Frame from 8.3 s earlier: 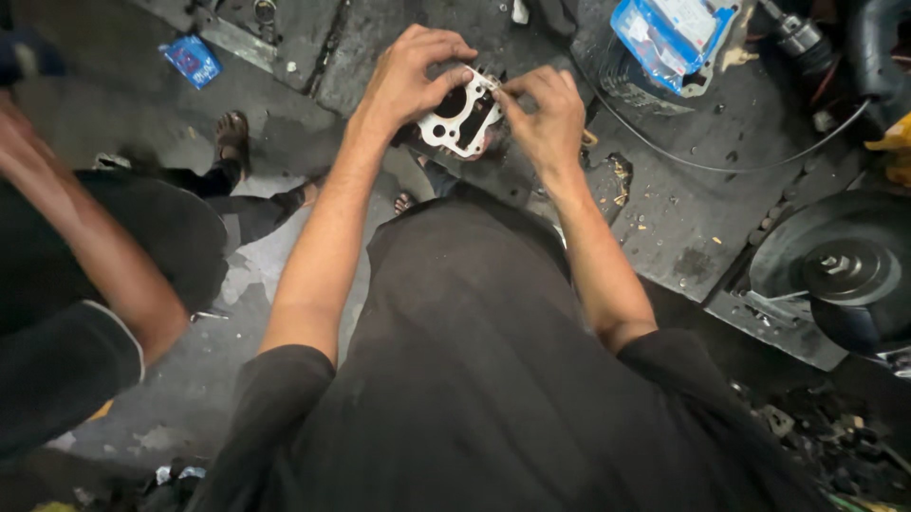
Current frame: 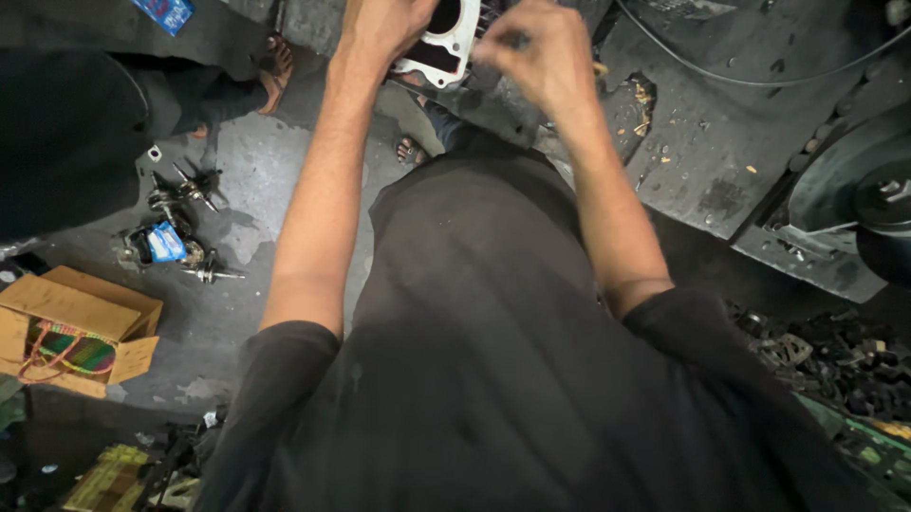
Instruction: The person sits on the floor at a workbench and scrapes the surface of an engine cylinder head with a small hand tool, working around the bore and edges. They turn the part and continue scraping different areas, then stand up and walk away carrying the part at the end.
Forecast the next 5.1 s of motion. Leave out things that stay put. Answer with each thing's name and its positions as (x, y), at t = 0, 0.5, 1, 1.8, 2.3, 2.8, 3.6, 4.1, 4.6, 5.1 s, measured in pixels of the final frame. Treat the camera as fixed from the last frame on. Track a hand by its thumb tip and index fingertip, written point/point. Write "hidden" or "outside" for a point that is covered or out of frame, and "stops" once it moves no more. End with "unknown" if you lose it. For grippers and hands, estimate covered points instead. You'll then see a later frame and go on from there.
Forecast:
finned metal engine cylinder: hidden hidden (450, 29) (453, 23) (455, 20) (457, 22) (457, 34) (446, 28) (474, 24) (446, 7)
yellow-handled scraper: (532, 54) (518, 32) (511, 60) (532, 75) (539, 57) (546, 36) (548, 23) (557, 48) (505, 53) (518, 50)
right hand: (484, 52)/(495, 32) (485, 29)/(501, 14) (486, 55)/(497, 41) (496, 69)/(507, 60) (502, 65)/(511, 51) (504, 47)/(512, 38) (499, 40)/(511, 30) (530, 44)/(540, 33) (488, 55)/(489, 40) (483, 53)/(479, 49)

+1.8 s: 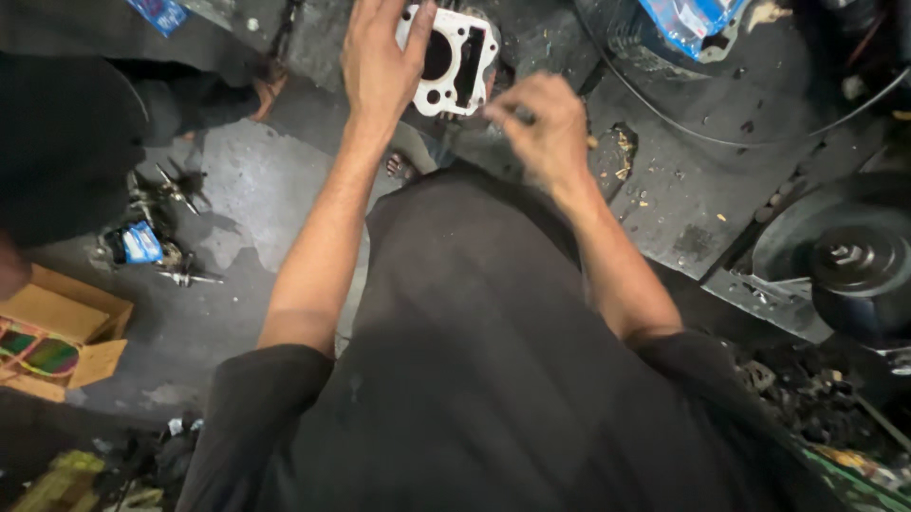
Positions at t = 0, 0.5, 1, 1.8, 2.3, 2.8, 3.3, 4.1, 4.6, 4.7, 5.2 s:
finned metal engine cylinder: (451, 61) (453, 59) (455, 61) (454, 73) (445, 64) (472, 66) (445, 45) (451, 72) (463, 70) (470, 75) (458, 70)
yellow-handled scraper: (524, 118) (532, 102) (539, 84) (542, 73) (549, 95) (499, 93) (512, 91) (577, 106) (552, 52) (555, 38) (524, 79)
left hand: (428, 6)/outside (431, 5)/outside (436, 1)/outside (455, 12)/outside (418, 41)/outside (488, 48)/(499, 13) (459, 42)/outside (416, 151)/(446, 98) (473, 137)/(452, 47) (453, 137)/(470, 51) (460, 141)/(437, 18)
right hand: (490, 109)/(501, 102) (497, 106)/(505, 94) (499, 91)/(507, 83) (495, 84)/(507, 76) (524, 89)/(533, 79) (483, 94)/(485, 79) (478, 93)/(475, 87) (553, 92)/(551, 94) (526, 34)/(543, 32) (527, 30)/(543, 22) (501, 76)/(509, 70)

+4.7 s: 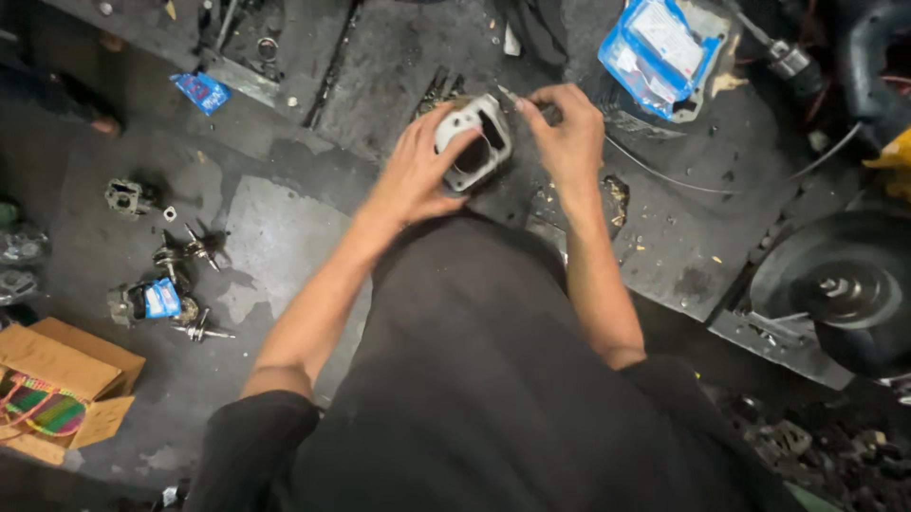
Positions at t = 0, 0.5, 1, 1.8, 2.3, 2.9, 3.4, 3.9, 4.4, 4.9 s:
yellow-handled scraper: (545, 111) (520, 144) (525, 145) (518, 158) (516, 175) (522, 189) (533, 148) (529, 153) (548, 134) (544, 137)
left hand: (459, 195)/(472, 123) (466, 198)/(444, 98) (469, 195)/(442, 98) (468, 192)/(437, 94) (469, 192)/(439, 94) (467, 193)/(439, 95) (468, 193)/(437, 94) (469, 193)/(440, 94) (467, 197)/(454, 126) (479, 166)/(449, 132)
right hand: (520, 106)/(534, 99) (500, 143)/(507, 138) (506, 139)/(513, 136) (491, 157)/(501, 147) (494, 176)/(500, 165) (498, 191)/(506, 181) (516, 138)/(528, 134) (509, 156)/(519, 144) (527, 130)/(538, 124) (523, 130)/(530, 119)

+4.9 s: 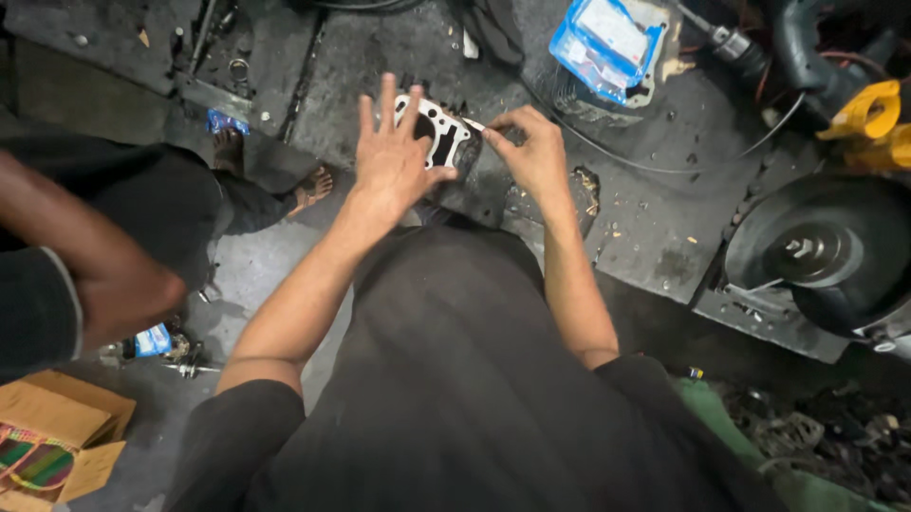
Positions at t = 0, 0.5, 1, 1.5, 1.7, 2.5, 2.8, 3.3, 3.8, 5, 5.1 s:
finned metal engine cylinder: (433, 135) (421, 137) (417, 135) (423, 134) (398, 95) (451, 254) (556, 316) (714, 464) outside outside outside
yellow-handled scraper: (510, 139) (528, 31) (528, 31) (528, 31) (528, 31) (528, 31) (528, 31) hidden hidden hidden hidden
left hand: (450, 172)/(419, 143) (404, 182)/(364, 161) (418, 199)/(377, 152) (447, 174)/(411, 138) (388, 125)/(370, 91) (448, 355)/(406, 288) (513, 374)/(530, 326) (665, 478)/(709, 455) outside/(831, 497) outside outside
right hand: (489, 134)/(494, 123) (451, 118)/(443, 99) (414, 175)/(422, 161) (458, 177)/(455, 166) (476, 153)/(471, 134) (549, 167)/(501, 153) (609, 249)/(556, 214) (744, 448)/(743, 402) outside/(807, 492) (807, 447)/(784, 440) (829, 459)/(807, 452)

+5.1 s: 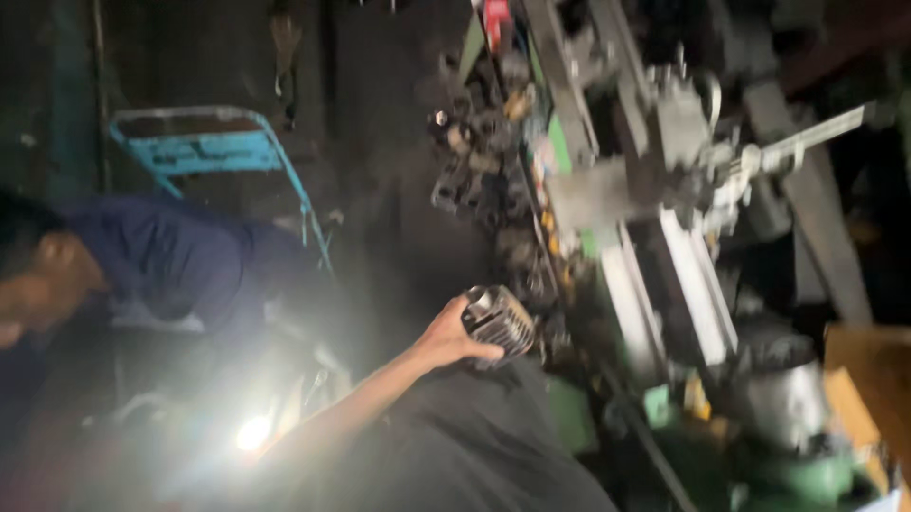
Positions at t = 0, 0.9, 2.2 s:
finned metal engine cylinder: (497, 324) (272, 128) outside
left hand: (498, 357)/(486, 296) (307, 146)/(260, 131) (203, 138)/(212, 154)
right hand: (532, 421)/(535, 417) (302, 137)/(242, 106) outside

